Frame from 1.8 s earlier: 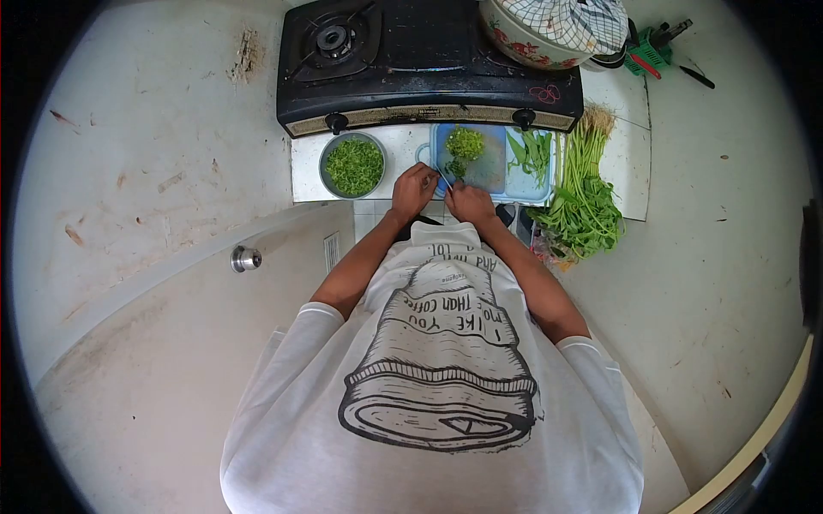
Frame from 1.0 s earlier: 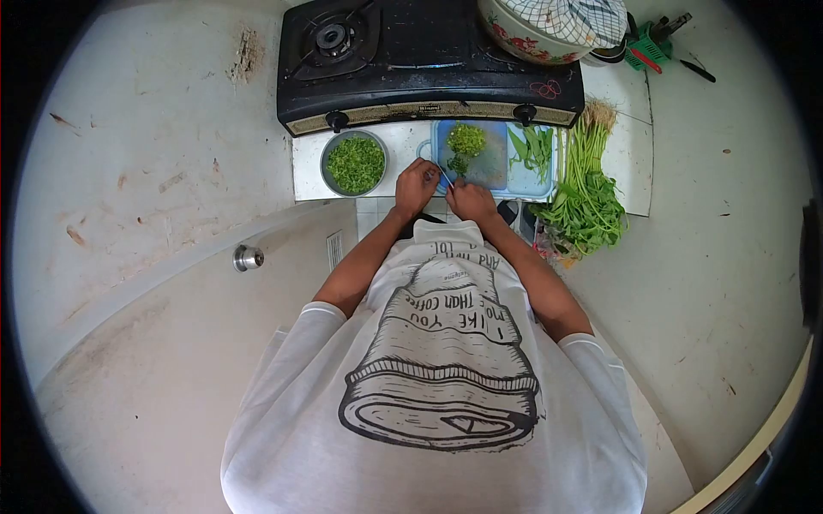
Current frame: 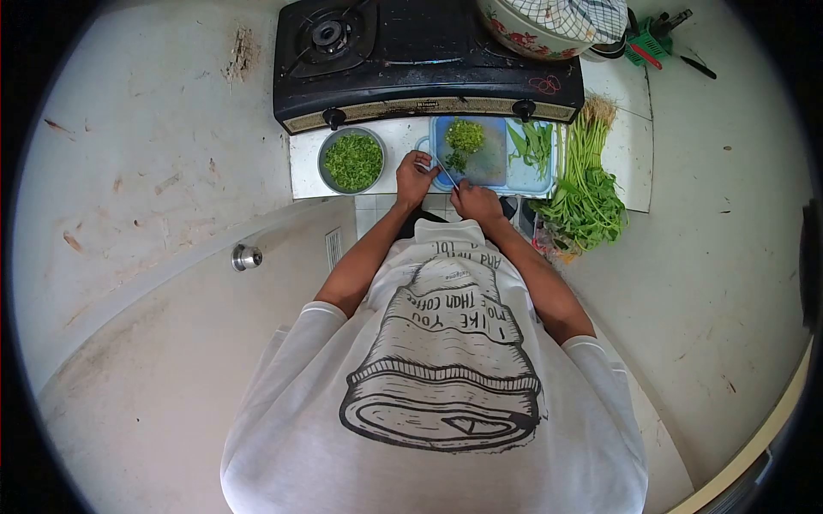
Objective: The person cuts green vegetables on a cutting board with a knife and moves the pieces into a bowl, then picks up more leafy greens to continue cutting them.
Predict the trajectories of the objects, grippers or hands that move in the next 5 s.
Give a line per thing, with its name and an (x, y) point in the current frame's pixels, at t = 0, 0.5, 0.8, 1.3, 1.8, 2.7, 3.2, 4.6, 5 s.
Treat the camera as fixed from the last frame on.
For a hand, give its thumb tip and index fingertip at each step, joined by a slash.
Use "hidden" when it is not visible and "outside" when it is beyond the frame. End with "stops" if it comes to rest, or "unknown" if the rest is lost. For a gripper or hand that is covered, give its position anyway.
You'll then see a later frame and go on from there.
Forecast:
kitchen knife with red handle: (450, 176) (451, 175) (449, 177) (449, 178) (453, 176) (485, 159) (486, 158) (473, 167) (467, 159)
left hand: (440, 168)/(430, 160) (440, 169)/(430, 160) (439, 169)/(429, 160) (439, 169)/(428, 160) (432, 171)/(428, 162) (459, 173)/(467, 149) (472, 174)/(478, 151) (428, 176)/(427, 161) (430, 168)/(428, 147)
right hand: (453, 192)/(466, 191) (453, 188)/(467, 189) (451, 190)/(463, 189) (453, 191)/(466, 191) (457, 191)/(469, 188) (497, 169)/(504, 159) (503, 172)/(509, 161) (492, 174)/(498, 167) (486, 172)/(493, 164)

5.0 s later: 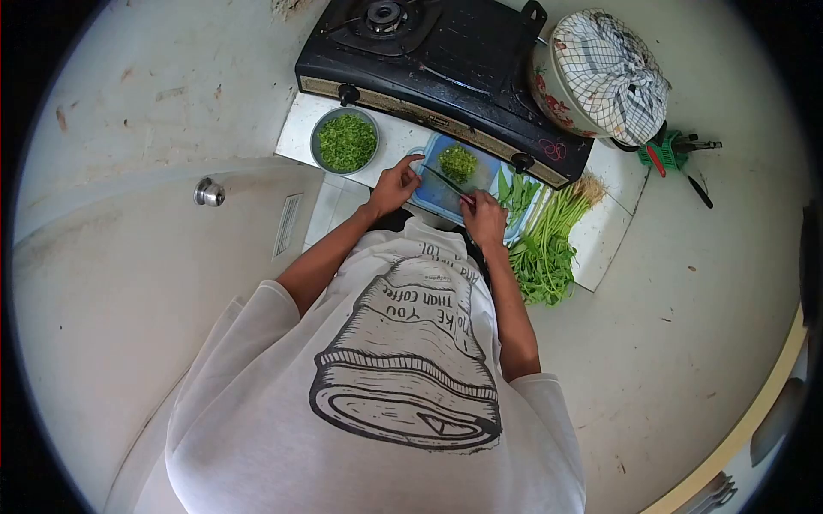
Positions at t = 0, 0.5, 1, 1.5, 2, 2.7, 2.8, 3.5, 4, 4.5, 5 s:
kitchen knife with red handle: (451, 185) (455, 187) (457, 196) (483, 221) (509, 273) (509, 280) (512, 278) (513, 273) (522, 260) (557, 235) (545, 168)
leafy green sprig: hidden hidden hidden hidden hidden hidden hidden (530, 217) (534, 203) (537, 199) (506, 184)
left hand: (415, 179)/(422, 159) (424, 183)/(437, 169) (433, 192)/(450, 174) (452, 182)/(465, 169) (516, 210)/(527, 215) (521, 220)/(524, 221) (520, 222)/(521, 225) (528, 221)/(534, 222) (542, 199)/(546, 196) (544, 196)/(547, 191) (513, 191)/(515, 184)
right hand: (464, 203)/(473, 198) (463, 207)/(472, 200) (465, 216)/(473, 208) (484, 247)/(491, 243) (501, 285)/(506, 283) (503, 290)/(505, 289) (504, 288)/(507, 286) (507, 283)/(508, 283) (514, 271)/(517, 270) (545, 248)/(543, 249) (528, 189)/(526, 183)

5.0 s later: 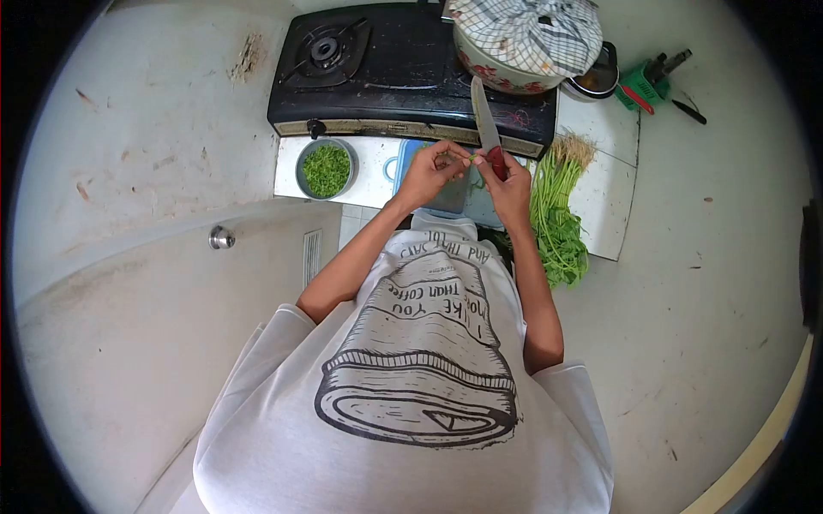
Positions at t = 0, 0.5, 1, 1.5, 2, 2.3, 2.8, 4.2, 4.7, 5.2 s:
kitchen knife with red handle: (490, 134) (452, 138) (431, 158) (433, 194) (429, 205) (425, 201) (421, 192) stops
leafy green sprig: (457, 162) (423, 186) (415, 185) (396, 187) stops
left hand: (466, 167)/(468, 160) (429, 166)/(437, 175) (413, 189)/(419, 187) (399, 189)/(403, 182) stops
right hand: (477, 159)/(478, 156) (446, 166)/(448, 165) (430, 180)/(433, 177) (439, 213)/(447, 210) (433, 220)/(447, 222) (430, 216)/(444, 218) (426, 210)/(441, 213) stops

